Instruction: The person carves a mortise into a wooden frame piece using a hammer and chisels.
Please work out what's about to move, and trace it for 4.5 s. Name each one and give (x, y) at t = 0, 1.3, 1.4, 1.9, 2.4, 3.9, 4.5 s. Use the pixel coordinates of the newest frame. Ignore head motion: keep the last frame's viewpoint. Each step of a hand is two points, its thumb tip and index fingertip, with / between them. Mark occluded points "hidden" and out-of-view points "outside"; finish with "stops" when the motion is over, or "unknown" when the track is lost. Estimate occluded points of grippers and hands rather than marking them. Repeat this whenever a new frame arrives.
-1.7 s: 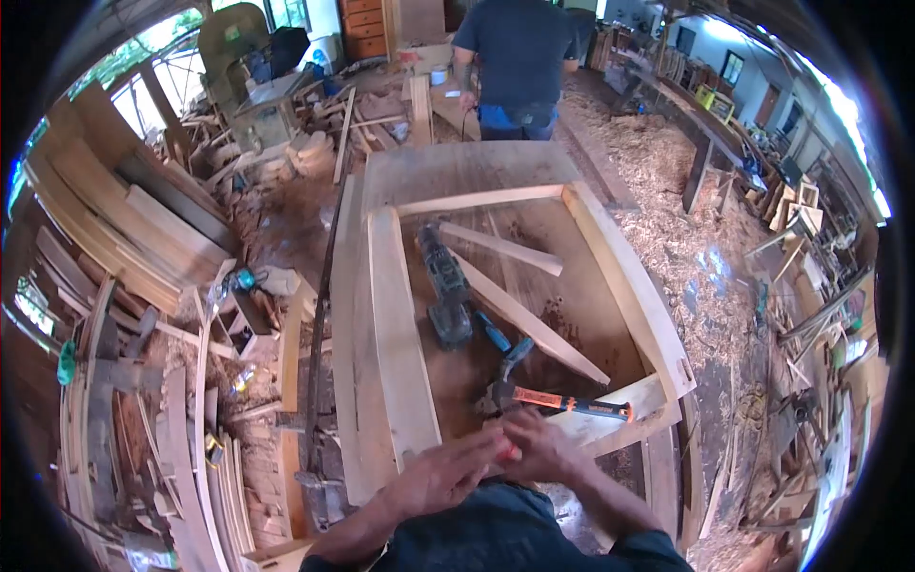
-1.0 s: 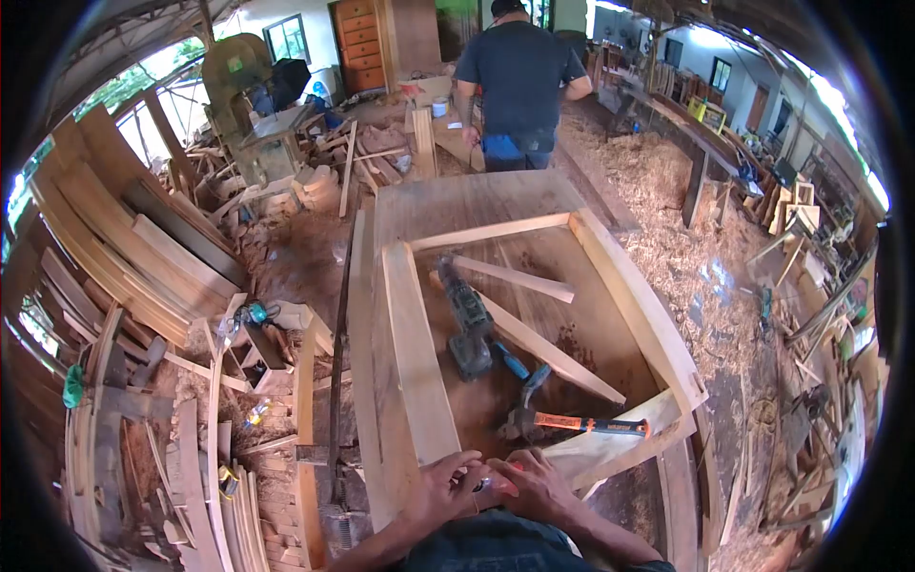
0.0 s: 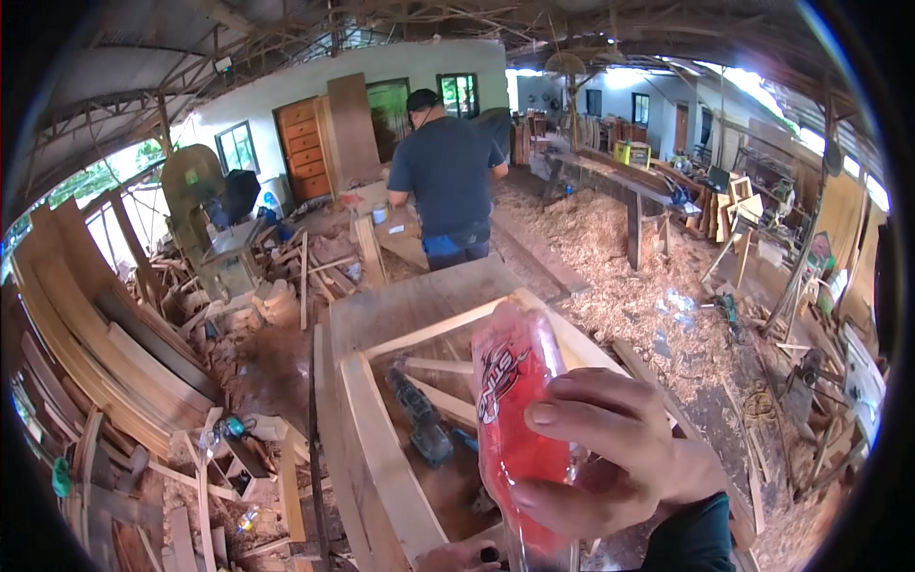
plastic bottle of red drink: (523, 422) (543, 519) (547, 511) (553, 479) (560, 413) stops
black bottle cap: (489, 553) (532, 521) (534, 512) (540, 466) (564, 387) (573, 390) (573, 390)
orange and black claw hammer: (541, 483) (541, 483) (541, 483) (541, 483) (541, 483) outside outside
blue-handled chisel: (496, 457) (496, 457) (496, 457) (496, 457) hidden (440, 534) outside
left hand: (488, 569)/(485, 555) (546, 531)/(527, 504) (548, 521)/(531, 496) (551, 468)/(548, 446) (571, 396)/(569, 383) (442, 546)/(441, 531) outside
right hand: (521, 482)/(504, 497) (546, 521)/(528, 496) (547, 515)/(531, 490) (548, 485)/(540, 458) (555, 412)/(555, 394) outside outside

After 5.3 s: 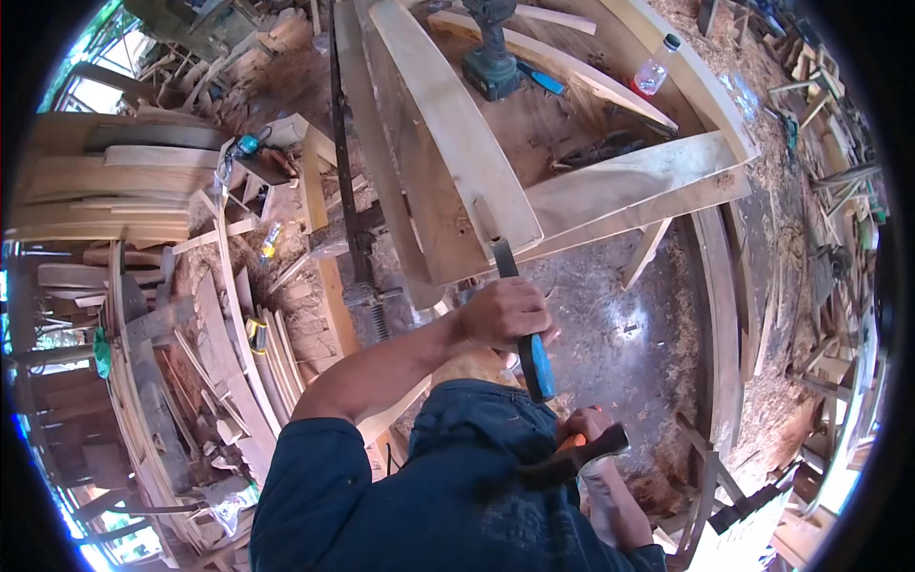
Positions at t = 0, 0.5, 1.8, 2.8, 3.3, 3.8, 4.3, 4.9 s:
orange and black claw hammer: (572, 449) (564, 463) (569, 412) (560, 415) (565, 467) (561, 423) (550, 407) (556, 382)
blue-handled chisel: (525, 329) (523, 323) (528, 334) (523, 323) (515, 319) (505, 313) (507, 305) (507, 302)
left hand: (551, 329)/(536, 326) (548, 324)/(534, 321) (545, 331)/(533, 332) (542, 332)/(530, 328) (536, 324)/(525, 316) (528, 313)/(515, 309) (526, 306)/(513, 301) (526, 306)/(516, 299)
right hand: (554, 421)/(569, 427) (551, 421)/(561, 431) (546, 405)/(559, 410) (543, 397)/(551, 403) (548, 395)/(555, 409) (551, 378)/(556, 388) (551, 377)/(564, 392) (549, 373)/(562, 381)

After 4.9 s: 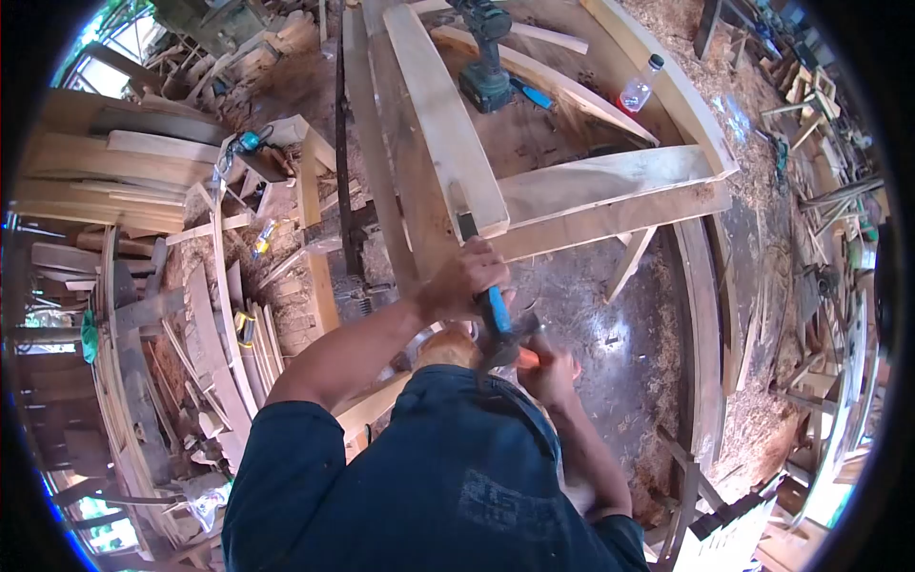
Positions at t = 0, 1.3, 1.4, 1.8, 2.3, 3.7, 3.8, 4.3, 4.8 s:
orange and black claw hammer: (529, 357) (540, 373) (527, 349) (525, 366) (515, 356) (510, 335) (516, 362) (507, 347) (507, 314)
blue-handled chisel: (486, 286) (477, 272) (475, 271) (475, 265) (475, 268) (473, 246) (471, 246) (469, 246) (466, 240)
left hand: (504, 296)/(495, 288) (499, 281)/(483, 274) (497, 280)/(482, 273) (494, 277)/(483, 269) (494, 271)/(482, 265) (495, 252)/(479, 246) (492, 250)/(478, 242) (490, 246)/(475, 240) (485, 241)/(471, 236)
right hand: (525, 363)/(538, 371) (533, 347)/(537, 352) (526, 345)/(532, 347) (512, 343)/(523, 346) (505, 343)/(513, 340) (504, 326)/(513, 335) (504, 330)/(514, 338) (506, 329)/(514, 329) (512, 321)/(517, 324)

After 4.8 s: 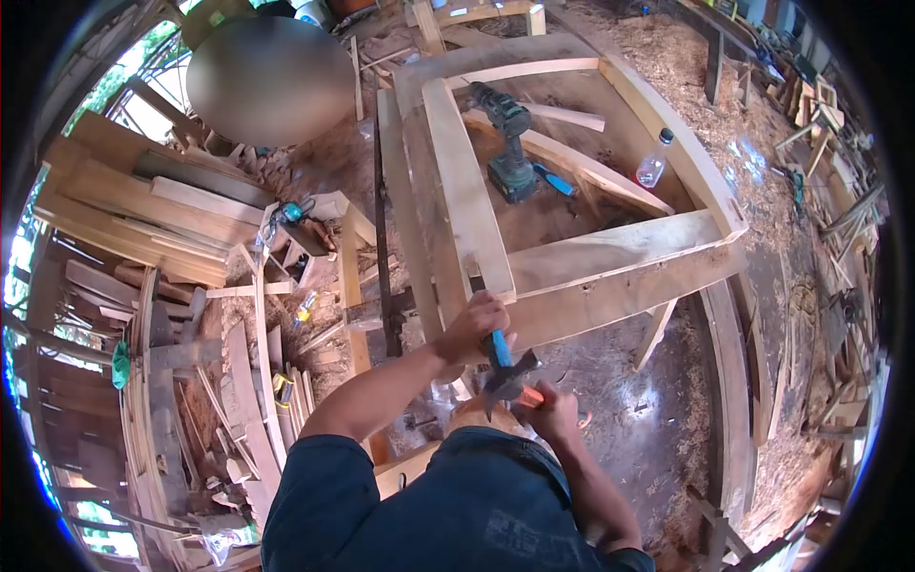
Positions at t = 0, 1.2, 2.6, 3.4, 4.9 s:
orange and black claw hammer: (530, 396) (521, 387) (523, 400) (517, 368) (531, 383)
blue-handled chisel: (493, 335) (483, 322) (479, 306) (476, 299) (471, 288)
left hand: (510, 335)/(498, 331) (502, 322)/(492, 314) (497, 307)/(488, 299) (496, 296)/(483, 288) (488, 287)/(476, 282)
right hand: (534, 402)/(539, 405) (523, 392)/(529, 387) (518, 386)/(522, 379) (522, 382)/(524, 365) (513, 366)/(522, 355)

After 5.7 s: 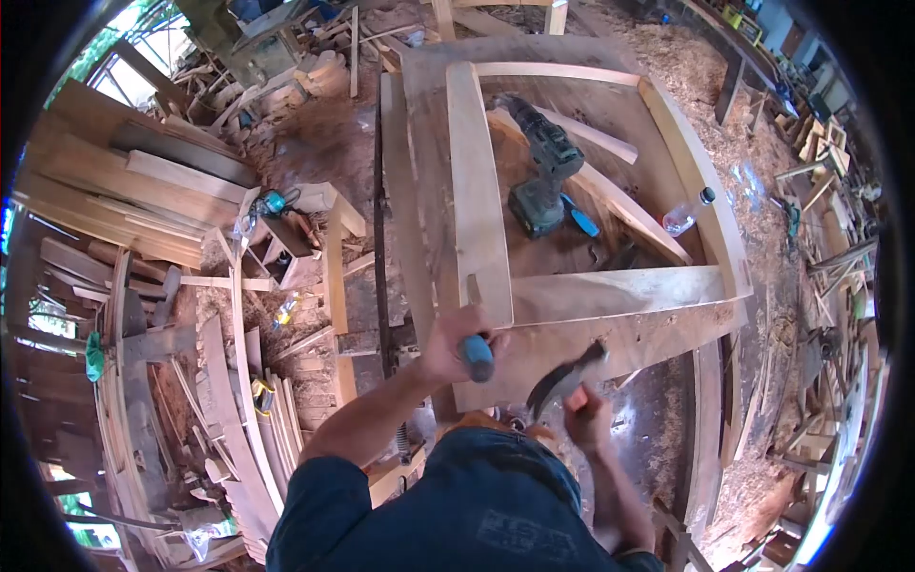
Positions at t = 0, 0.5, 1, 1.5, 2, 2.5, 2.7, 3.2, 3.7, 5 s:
orange and black claw hammer: (576, 396) (585, 285) (581, 298) (574, 236) (461, 159) (454, 157) (453, 155) (472, 171) (445, 137) (613, 277)
blue-handled chisel: (475, 346) (468, 280) (450, 297) (459, 242) (459, 237) (459, 229) (459, 229) (463, 232) (456, 237) (526, 291)
left hand: (500, 337)/(487, 336) (479, 291)/(462, 271) (470, 303)/(456, 300) (481, 220)/(478, 228) (473, 221)/(468, 214) (473, 209)/(463, 207) (471, 208)/(462, 209) (468, 213)/(463, 213) (465, 219)/(462, 226) (525, 296)/(520, 277)
right hand: (568, 395)/(571, 392) (590, 296)/(586, 276) (590, 311)/(585, 290) (568, 264)/(583, 250) (476, 177)/(500, 168) (469, 169)/(490, 163) (469, 171)/(488, 162) (496, 168)/(490, 157) (465, 153)/(468, 149) (626, 295)/(628, 282)

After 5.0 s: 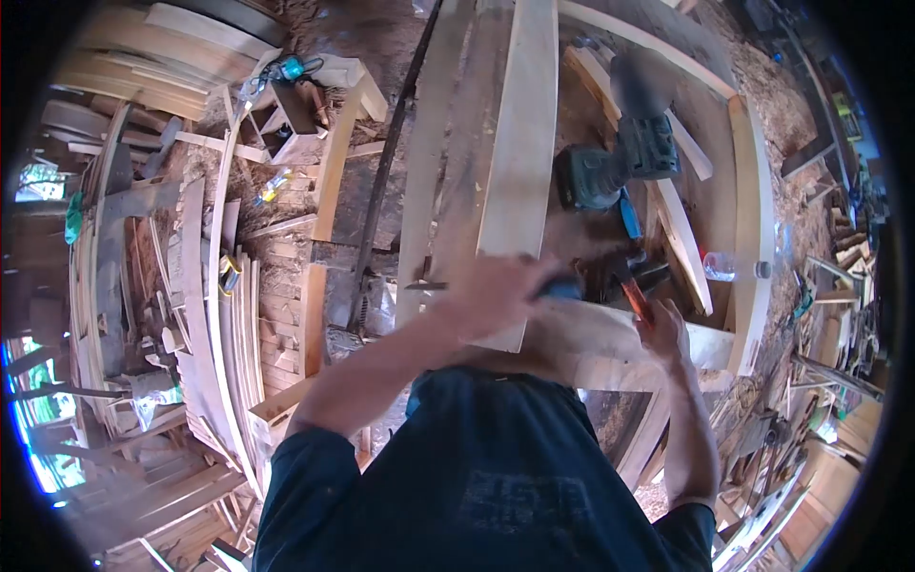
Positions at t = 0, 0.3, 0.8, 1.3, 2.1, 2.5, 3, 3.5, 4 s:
orange and black claw hammer: (638, 303) (644, 319) (644, 319) (638, 302) (632, 343) (617, 203) (624, 137) (601, 167) (616, 152)
blue-handled chisel: (543, 289) (583, 301) (585, 338) (576, 349) (490, 230) (497, 221) (500, 208) (499, 208) (482, 220)
left hand: (539, 295)/(543, 268) (596, 339)/(604, 336) (592, 371)/(607, 358) (601, 379)/(609, 338) (534, 221)/(513, 229) (539, 213)/(526, 215) (537, 195)/(520, 203) (535, 192)/(519, 200) (515, 177)/(501, 194)
right hand: (639, 323)/(647, 310) (649, 302)/(658, 285) (636, 244)/(643, 223) (634, 309)/(645, 306) (622, 346)/(628, 334) (609, 223)/(639, 209) (607, 158)/(621, 144) (592, 168)/(591, 139) (599, 171)/(610, 166)

